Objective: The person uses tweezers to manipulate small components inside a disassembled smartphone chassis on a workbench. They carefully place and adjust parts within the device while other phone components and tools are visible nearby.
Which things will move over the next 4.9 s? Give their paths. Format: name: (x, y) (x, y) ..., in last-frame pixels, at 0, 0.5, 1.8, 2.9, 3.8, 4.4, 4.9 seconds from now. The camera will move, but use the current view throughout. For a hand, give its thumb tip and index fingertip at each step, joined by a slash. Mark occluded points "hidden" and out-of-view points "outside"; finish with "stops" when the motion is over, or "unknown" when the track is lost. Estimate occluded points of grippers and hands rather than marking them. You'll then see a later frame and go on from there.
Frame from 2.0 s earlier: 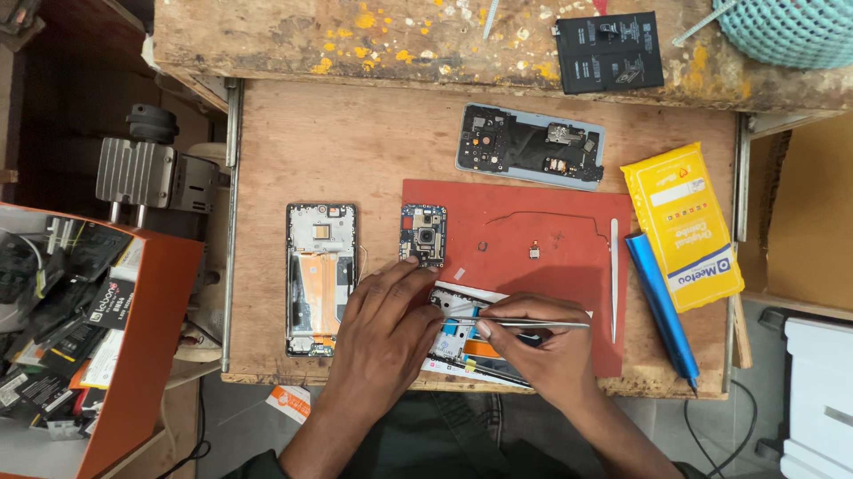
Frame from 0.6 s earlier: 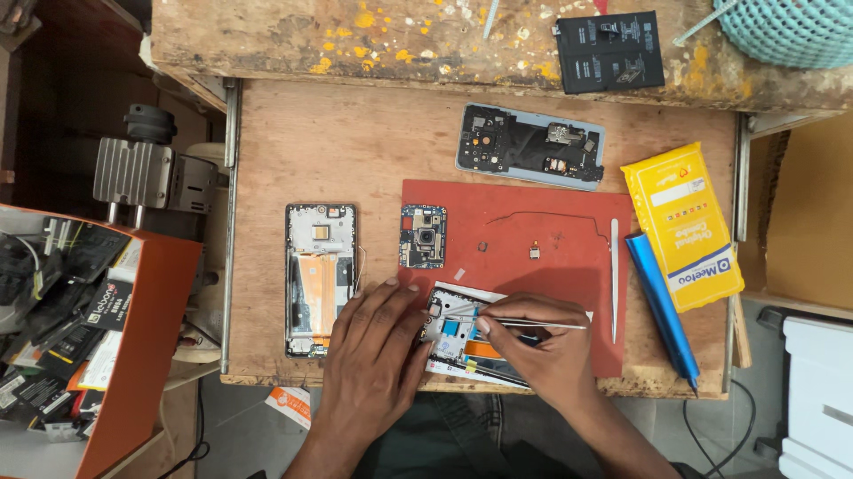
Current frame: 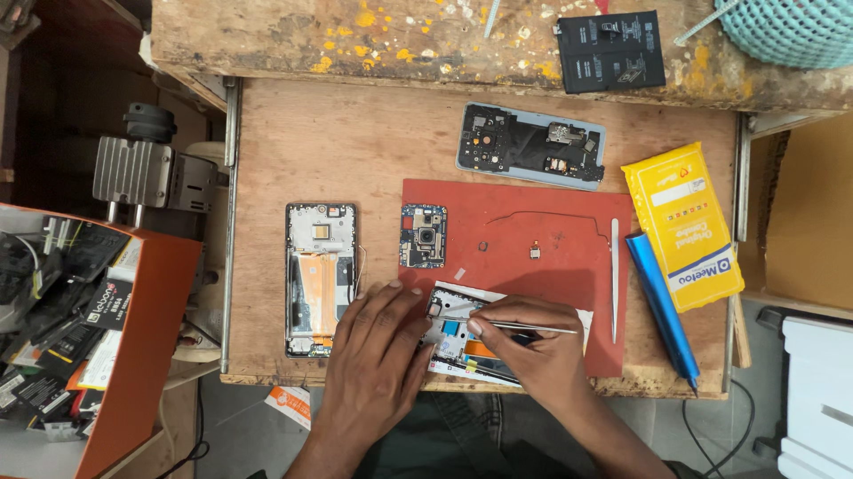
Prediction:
left hand: (431, 348)/(424, 319) (434, 357)/(436, 320) (434, 354)/(432, 312) (430, 355)/(431, 316) (410, 338)/(404, 310) (418, 344)/(414, 317) (427, 362)/(430, 324)

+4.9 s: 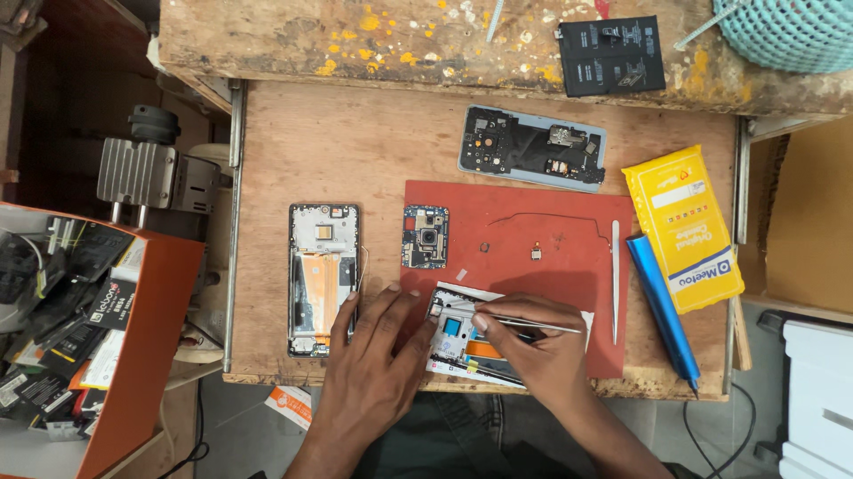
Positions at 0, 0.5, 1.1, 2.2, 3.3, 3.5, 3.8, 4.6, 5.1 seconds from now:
metal tweezers: (510, 319) (513, 322) (509, 322) (515, 324) (563, 265) (541, 287) (475, 334) (467, 334) (463, 328)
left hand: (428, 361)/(430, 324) (427, 358)/(429, 314) (416, 344)/(409, 305) (428, 358)/(430, 315) (437, 368)/(420, 315) (440, 374)/(421, 325) (442, 375)/(424, 332) stops
right hand: (481, 320)/(483, 310) (483, 319)/(484, 314) (481, 318)/(482, 313) (482, 319)/(483, 315) (540, 268)/(546, 243) (515, 288)/(521, 267) (454, 335)/(458, 311) (450, 335)/(454, 314) (447, 331)/(451, 314)

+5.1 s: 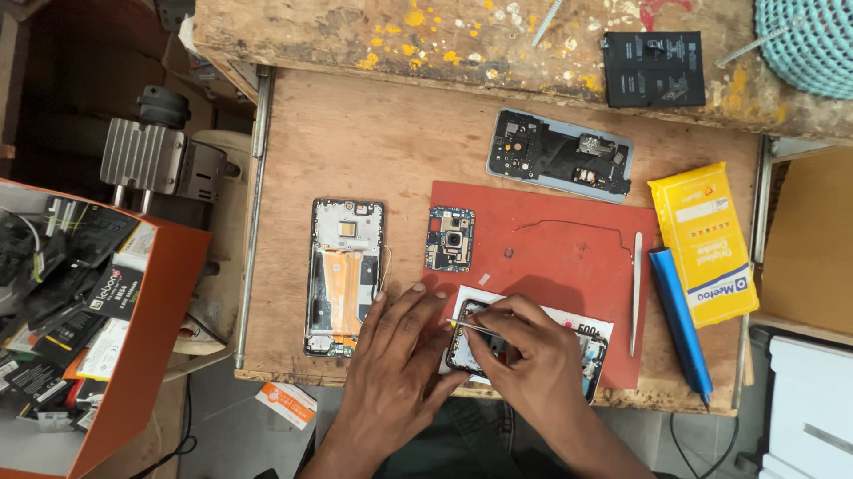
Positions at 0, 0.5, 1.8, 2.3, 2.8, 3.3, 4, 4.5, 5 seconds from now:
metal tweezers: (486, 331) (469, 343) (489, 325) (493, 320) (484, 323) (496, 315) (480, 325) (477, 325) (495, 314)
left hand: (462, 379)/(447, 335) (461, 379)/(442, 350) (467, 378)/(468, 326) (467, 379)/(466, 326) (467, 378)/(465, 326) (468, 377)/(457, 321) (465, 377)/(452, 331) stops
right hand: (470, 333)/(475, 316) (469, 347)/(468, 328) (488, 325)/(476, 302) (499, 322)/(485, 300) (487, 323)/(477, 307) (485, 318)/(486, 302) (469, 333)/(474, 309) (470, 329)/(476, 311) (481, 326)/(485, 316)

